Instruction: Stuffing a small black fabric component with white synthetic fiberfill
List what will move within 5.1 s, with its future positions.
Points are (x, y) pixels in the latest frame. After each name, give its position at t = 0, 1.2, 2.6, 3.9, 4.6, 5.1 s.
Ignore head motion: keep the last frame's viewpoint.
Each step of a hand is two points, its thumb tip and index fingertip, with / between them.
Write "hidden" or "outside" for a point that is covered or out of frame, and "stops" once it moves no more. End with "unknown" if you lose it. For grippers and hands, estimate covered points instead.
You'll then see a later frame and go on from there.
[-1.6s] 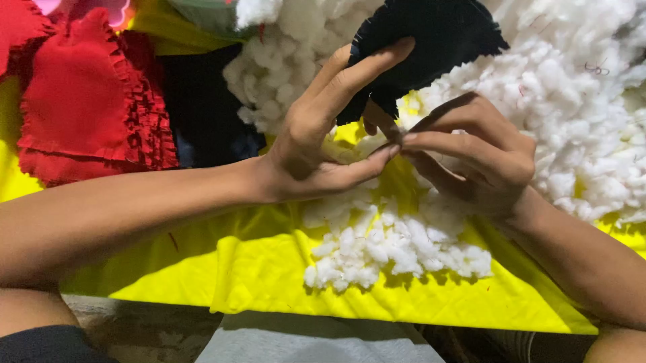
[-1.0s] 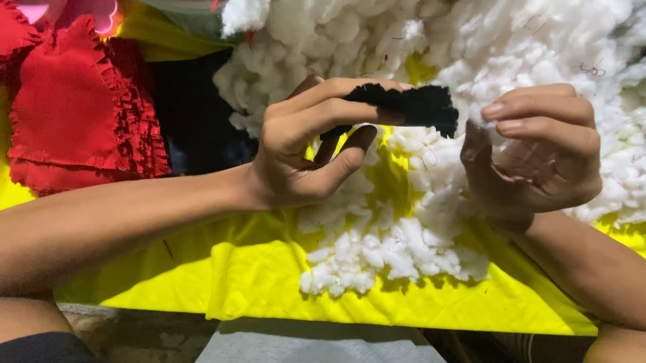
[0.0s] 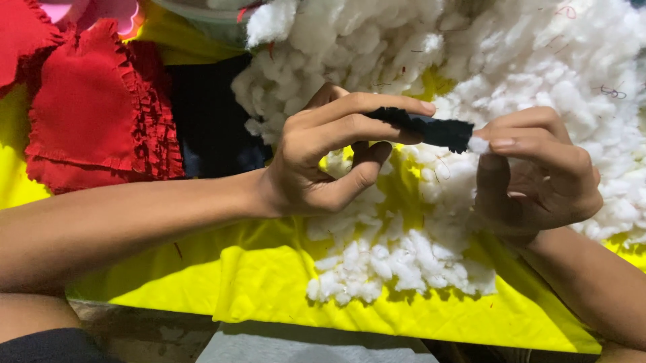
black fabric pouch: (426, 129) (428, 131) (407, 164) stops
left hand: (378, 149)/(406, 137) (379, 158)/(405, 144) (403, 185)/(419, 101) (400, 181)/(407, 91) (394, 170)/(412, 99) (391, 174)/(406, 107)
right hand: (495, 147)/(501, 147) (476, 150)/(519, 146) (417, 214)/(458, 125) (424, 199)/(471, 139) (434, 193)/(464, 148) (437, 189)/(472, 143)

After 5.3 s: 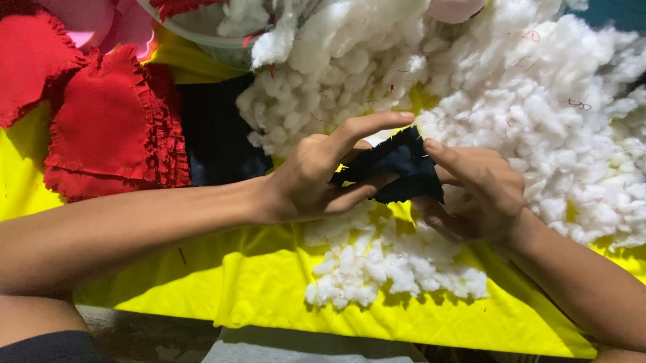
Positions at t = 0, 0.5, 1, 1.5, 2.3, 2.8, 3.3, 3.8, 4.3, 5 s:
black fabric pouch: (396, 166) (398, 169) (401, 165) (403, 167) (404, 170) (407, 172) (404, 170) (391, 166) (394, 162) (401, 165)
left hand: (387, 175)/(395, 122) (393, 187)/(399, 112) (382, 166)/(384, 142) (379, 159)/(389, 151) (393, 184)/(405, 147) (399, 199)/(396, 126) (389, 192)/(403, 132) (396, 190)/(407, 128) (403, 192)/(403, 128) (392, 158)/(366, 167)
right hand: (420, 193)/(432, 146) (422, 206)/(477, 142) (429, 211)/(483, 151) (419, 209)/(450, 137) (405, 197)/(429, 138) (421, 197)/(448, 148) (426, 191)/(453, 157) (429, 192)/(451, 158) (422, 188)/(447, 154) (429, 185)/(460, 145)

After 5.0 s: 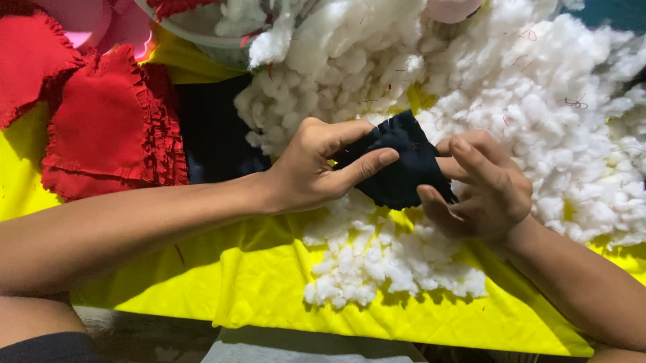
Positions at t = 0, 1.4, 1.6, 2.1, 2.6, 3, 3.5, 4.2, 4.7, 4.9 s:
black fabric pouch: (399, 164) (403, 169) (404, 163) (407, 164) (398, 111) (390, 85) (409, 83) (391, 137) stops
small white fiberfill tuft: hidden hidden hidden hidden hidden hidden (423, 163) (449, 156) hidden hidden
left hand: (390, 156)/(365, 166) (383, 169)/(396, 155) (386, 161)/(365, 170) (394, 167)/(379, 167) (369, 121)/(352, 70) (360, 126)/(360, 70) (397, 172)/(380, 69) (370, 153)/(368, 105) (378, 154)/(375, 107) (384, 157)/(377, 114)
right hand: (427, 184)/(458, 144) (421, 200)/(480, 145) (424, 197)/(482, 144) (407, 192)/(439, 144) (439, 173)/(498, 129) (370, 212)/(361, 189) (427, 165)/(430, 161) (449, 158)/(456, 151) (431, 173)/(423, 159) (432, 157)/(420, 162)

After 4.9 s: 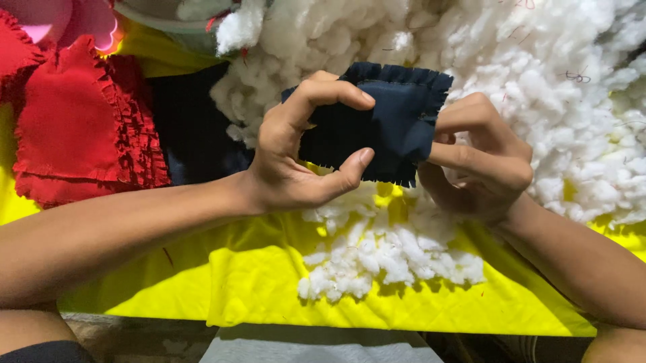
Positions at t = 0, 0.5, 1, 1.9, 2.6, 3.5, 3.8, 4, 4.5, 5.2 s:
left hand: (369, 146)/(359, 100) (371, 149)/(362, 105) (367, 147)/(356, 101) (379, 150)/(359, 91) (371, 136)/(352, 84) (375, 147)/(359, 90) stops
right hand: (422, 143)/(408, 149) (429, 153)/(474, 142) (443, 161)/(514, 95) (419, 168)/(480, 106) (409, 174)/(456, 95) (402, 178)/(466, 91) (400, 191)/(452, 98) (413, 179)/(486, 96) (392, 195)/(462, 114) (417, 184)/(473, 114)

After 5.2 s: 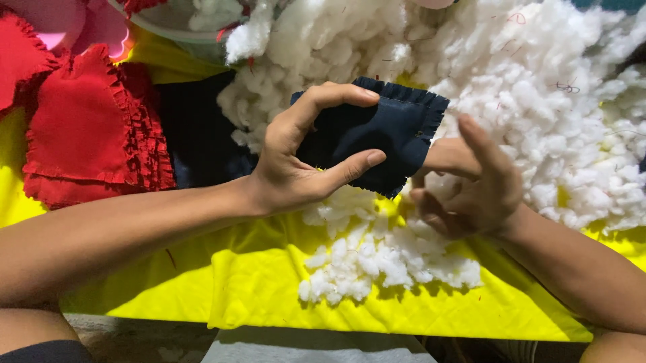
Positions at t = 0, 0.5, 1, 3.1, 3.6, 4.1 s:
black fabric pouch: (376, 131) (384, 136) (406, 159) hidden hidden hidden
left hand: (377, 152)/(364, 98) (361, 141)/(370, 101) (385, 164)/(383, 137) (386, 154)/(391, 94) (387, 156)/(394, 99) (389, 157)/(394, 100)
right hand: (416, 187)/(469, 119) (458, 161)/(494, 104) (416, 172)/(429, 143) unknown

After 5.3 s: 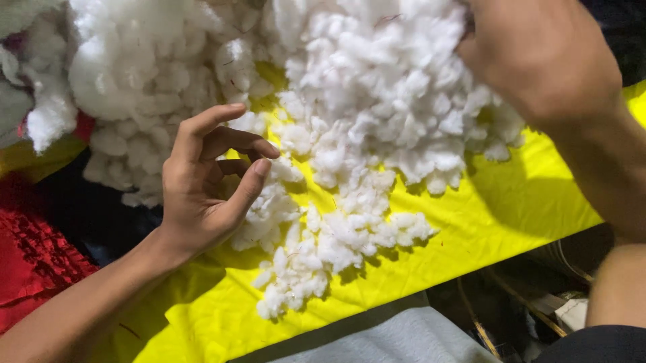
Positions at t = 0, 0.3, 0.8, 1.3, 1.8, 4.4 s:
large white fiberfill clump: (384, 71) (302, 83) (241, 86) (253, 93) (289, 56) (170, 137)
flat black fabric piece: (91, 212) (91, 212) (91, 212) (91, 212) (91, 212) (91, 182)
left hand: (264, 160)/(241, 111) (253, 159)/(223, 111) (269, 161)/(250, 125) (277, 193)/(278, 168) (272, 184)/(263, 160) unknown
right hand: (480, 37)/(473, 29) (399, 55)/(383, 55) (367, 90)/(343, 55) (419, 17)/outside (313, 119)/(345, 58) (83, 190)/(92, 189)

